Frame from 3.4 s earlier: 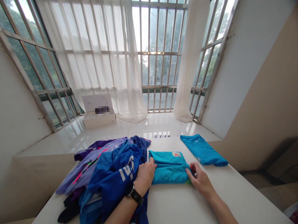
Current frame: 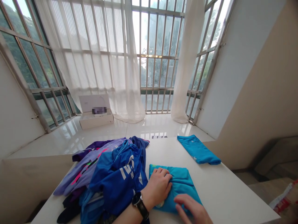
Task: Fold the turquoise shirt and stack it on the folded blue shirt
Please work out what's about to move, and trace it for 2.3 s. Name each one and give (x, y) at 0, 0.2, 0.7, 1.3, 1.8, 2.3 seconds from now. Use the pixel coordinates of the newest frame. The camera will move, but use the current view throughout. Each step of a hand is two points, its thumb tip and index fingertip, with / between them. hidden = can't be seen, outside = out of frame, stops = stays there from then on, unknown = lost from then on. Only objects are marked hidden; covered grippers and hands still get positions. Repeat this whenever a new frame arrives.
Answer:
left hand: (172, 184)/(174, 179) (172, 185)/(174, 180) (173, 184)/(175, 183) (173, 183)/(172, 169) (172, 184)/(175, 173) (173, 186)/(175, 173)

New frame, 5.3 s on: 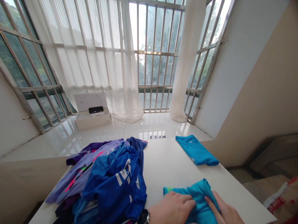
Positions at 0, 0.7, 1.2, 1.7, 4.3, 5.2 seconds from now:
turquoise shirt with star logo: (198, 202) (210, 166) (217, 146) hidden hidden (192, 146)
left hand: (199, 223)/(199, 205) (172, 182)/(175, 183) (175, 185)/(175, 185) (175, 187)/(174, 185) (178, 195)/(175, 192) (177, 193)/(176, 191)

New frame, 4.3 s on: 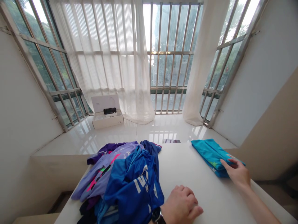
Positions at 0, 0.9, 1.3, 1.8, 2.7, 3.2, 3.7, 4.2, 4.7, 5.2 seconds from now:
turquoise shirt with star logo: hidden (215, 155) (214, 158) (213, 159) (221, 160) stops
royal blue shirt with white print: (134, 184) (134, 184) (134, 184) (134, 184) (134, 184) (134, 182) (190, 208) (224, 205) (192, 195) (215, 212)
left hand: (202, 212)/(198, 208) (201, 210)/(199, 207) (200, 211)/(198, 206) (201, 213)/(198, 206) (149, 208)/(150, 203) outside (180, 205)/(179, 180) (200, 159)/(197, 168) (183, 147)/(182, 151) (215, 222)/(198, 158)

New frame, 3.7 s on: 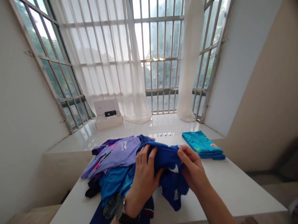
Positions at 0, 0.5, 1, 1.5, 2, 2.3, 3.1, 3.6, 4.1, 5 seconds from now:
royal blue shirt with white print: (167, 169) (186, 161) (165, 159) (182, 171) (176, 171) (176, 170) (169, 166) (173, 170) (181, 175) (185, 176)
left hand: (158, 165)/(156, 148) (167, 132)/(167, 139) (156, 125)/(159, 129) (174, 165)/(170, 134) (182, 176)/(179, 148) (178, 163)/(166, 159) (153, 135)/(155, 141) (148, 146)/(150, 145) (175, 175)/(181, 157) (163, 163)/(164, 158)
right hand: (178, 150)/(176, 152) (204, 138)/(205, 139) (168, 173)/(167, 164) (194, 163)/(193, 154) (180, 162)/(183, 162) (180, 157)/(183, 154) (188, 167)/(192, 166) (199, 157)/(209, 159) (191, 156)/(200, 158) (203, 156)/(211, 160)

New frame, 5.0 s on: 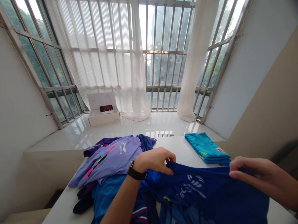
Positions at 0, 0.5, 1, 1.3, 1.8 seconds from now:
royal blue shirt with white print: (205, 196) (193, 185) (195, 183) (190, 185) (194, 185)
left hand: (172, 174)/(173, 167) (173, 156)/(163, 151) (173, 149)/(163, 144) (169, 154)/(166, 146) (165, 168)/(167, 160)
right hand: (228, 170)/(234, 174) (227, 165)/(235, 170) (225, 159)/(233, 167) (220, 152)/(221, 152) (218, 145)/(217, 143)

